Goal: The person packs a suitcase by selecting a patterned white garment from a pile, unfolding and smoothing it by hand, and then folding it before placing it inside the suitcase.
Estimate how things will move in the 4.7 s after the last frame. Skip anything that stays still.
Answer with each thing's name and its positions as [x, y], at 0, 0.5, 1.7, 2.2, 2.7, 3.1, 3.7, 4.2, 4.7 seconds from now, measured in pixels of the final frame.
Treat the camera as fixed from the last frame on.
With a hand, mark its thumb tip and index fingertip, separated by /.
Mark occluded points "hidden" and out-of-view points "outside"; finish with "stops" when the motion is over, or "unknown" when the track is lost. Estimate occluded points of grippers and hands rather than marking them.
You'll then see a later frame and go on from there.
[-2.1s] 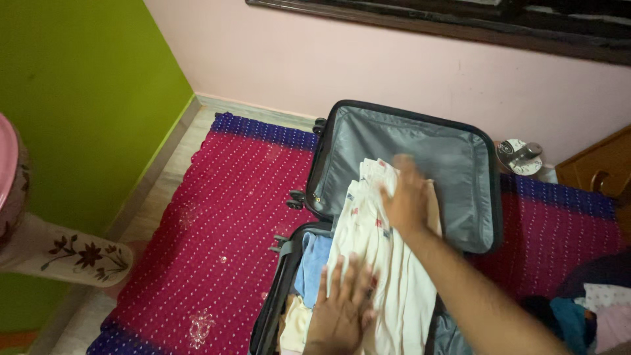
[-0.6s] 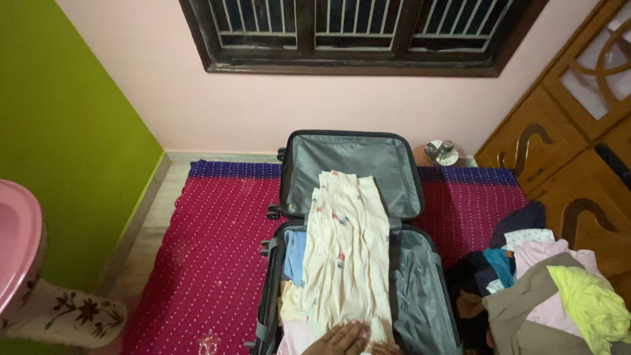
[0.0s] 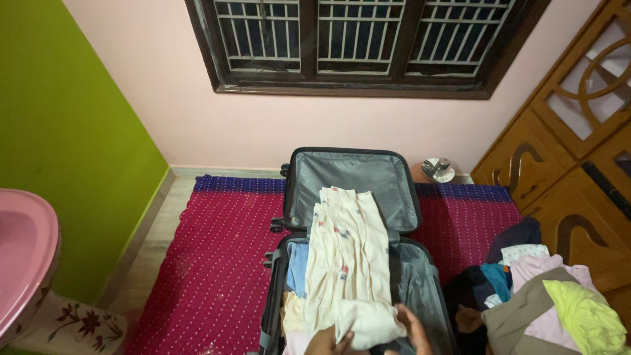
white patterned garment: [350, 274] [352, 282] [348, 286] [348, 288] [352, 290] [355, 295] [352, 301] [345, 312] [349, 305]
left hand: [350, 330]/[351, 318] [346, 347]/[329, 316] outside/[339, 329] [333, 353]/[334, 330] outside/[330, 328] [339, 338]/[336, 326] [332, 334]/[326, 321] [322, 332]/[301, 307] outside/[330, 324]
right hand: [387, 324]/[392, 309] [369, 336]/[372, 314] outside/[354, 334] outside/[361, 327] outside/[373, 331] [382, 340]/[387, 325] [370, 352]/[372, 341] outside/[355, 335] outside/[346, 333]

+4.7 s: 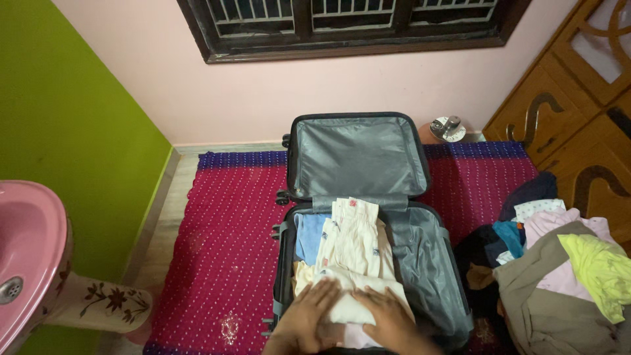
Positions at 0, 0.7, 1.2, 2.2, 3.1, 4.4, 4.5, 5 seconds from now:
white patterned garment: [356, 266] [355, 282] [356, 288] [352, 283] [394, 277] [395, 237] stops
left hand: [336, 345]/[337, 285] [332, 311]/[335, 305] [327, 293]/[329, 288] [336, 282]/[308, 286] [364, 273]/[361, 264] [398, 266]/[389, 227] [399, 265]/[388, 228] [397, 272]/[385, 229]
right hand: [366, 327]/[354, 292] [384, 333]/[386, 282] [380, 325]/[387, 296] [374, 291]/[371, 291] [421, 281]/[420, 277] [392, 258]/[405, 225] [391, 261]/[405, 226] [391, 282]/[401, 233]

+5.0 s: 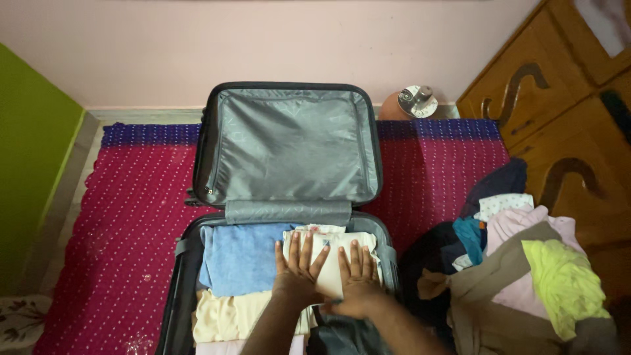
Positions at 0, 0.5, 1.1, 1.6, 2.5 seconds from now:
left hand: [333, 302]/[325, 245] [332, 304]/[325, 247] [332, 301]/[324, 246] [326, 303]/[321, 248] [357, 289]/[338, 243]
right hand: [325, 312]/[344, 248] [326, 321]/[344, 250] [327, 316]/[343, 248] [324, 313]/[339, 251] [357, 300]/[372, 258]

